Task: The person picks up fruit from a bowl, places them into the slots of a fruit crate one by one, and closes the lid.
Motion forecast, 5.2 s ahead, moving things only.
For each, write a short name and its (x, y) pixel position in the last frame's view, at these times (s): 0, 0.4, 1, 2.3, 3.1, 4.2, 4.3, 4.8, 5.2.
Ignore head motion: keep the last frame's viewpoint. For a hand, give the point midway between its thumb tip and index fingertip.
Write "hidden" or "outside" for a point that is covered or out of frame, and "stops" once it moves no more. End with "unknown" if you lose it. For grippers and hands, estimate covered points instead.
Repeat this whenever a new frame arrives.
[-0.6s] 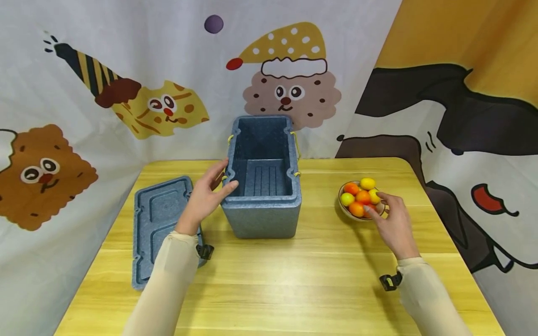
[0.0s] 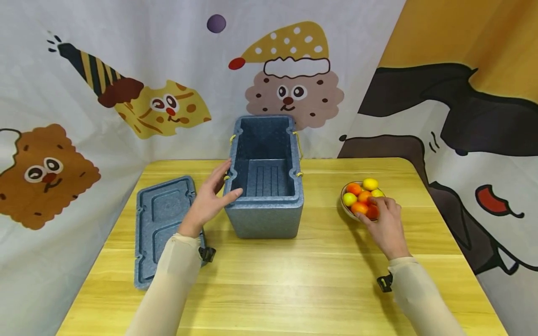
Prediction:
small orange fruit: (359, 209) (358, 208) (358, 208) (355, 192) (303, 169) (271, 170) stops
right hand: (366, 208) (364, 210) (357, 208) (354, 192) (301, 167) (266, 171) stops

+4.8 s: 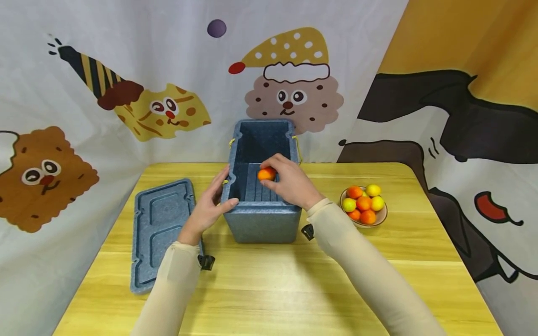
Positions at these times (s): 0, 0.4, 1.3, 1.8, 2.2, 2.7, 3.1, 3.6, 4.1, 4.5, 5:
small orange fruit: (266, 175) (267, 175) (275, 167) (279, 163) stops
right hand: (261, 175) (261, 176) (271, 170) (306, 167) (328, 171) (363, 179) (373, 180) stops

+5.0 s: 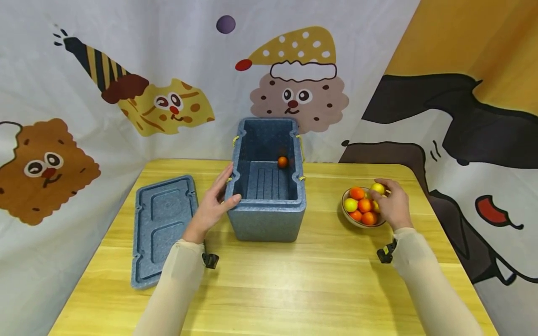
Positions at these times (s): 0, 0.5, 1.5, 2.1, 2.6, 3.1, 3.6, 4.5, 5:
small yellow lemon: (378, 189) (375, 178) (351, 168) (330, 165) (304, 166) (285, 173) (276, 180) (269, 181) (285, 182)
right hand: (377, 185) (373, 174) (346, 165) (324, 164) (297, 165) (278, 173) (269, 182) (263, 184) (260, 181)

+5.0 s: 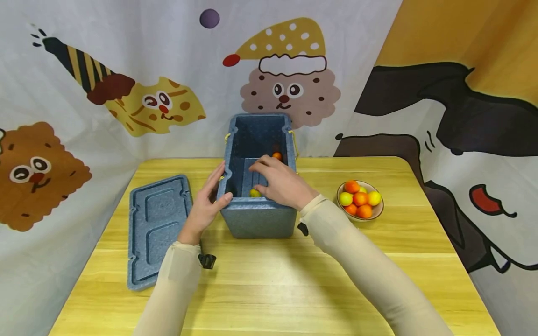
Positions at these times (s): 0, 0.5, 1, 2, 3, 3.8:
right hand: (252, 179) (254, 178) (268, 174) (339, 176) (360, 196) (360, 196)

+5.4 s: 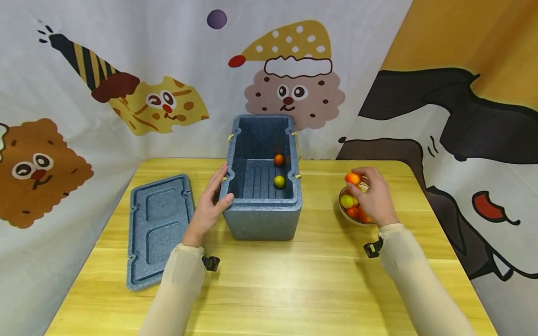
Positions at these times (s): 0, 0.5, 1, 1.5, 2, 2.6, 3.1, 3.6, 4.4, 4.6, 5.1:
small orange fruit: (352, 178) (334, 168) (311, 165) (291, 166) (285, 166) (275, 169) (271, 173) (271, 173) (264, 172) stops
right hand: (352, 178) (333, 168) (306, 165) (287, 165) (279, 167) (269, 171) (266, 174) (265, 174) (265, 173) (265, 173) (278, 167)

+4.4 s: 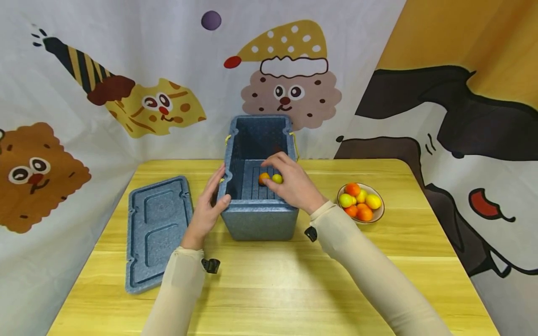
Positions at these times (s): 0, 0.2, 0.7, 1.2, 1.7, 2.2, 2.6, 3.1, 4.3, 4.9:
right hand: (263, 174) (263, 174) (275, 167) (319, 159) (348, 174) (353, 187) (347, 195) (345, 200) stops

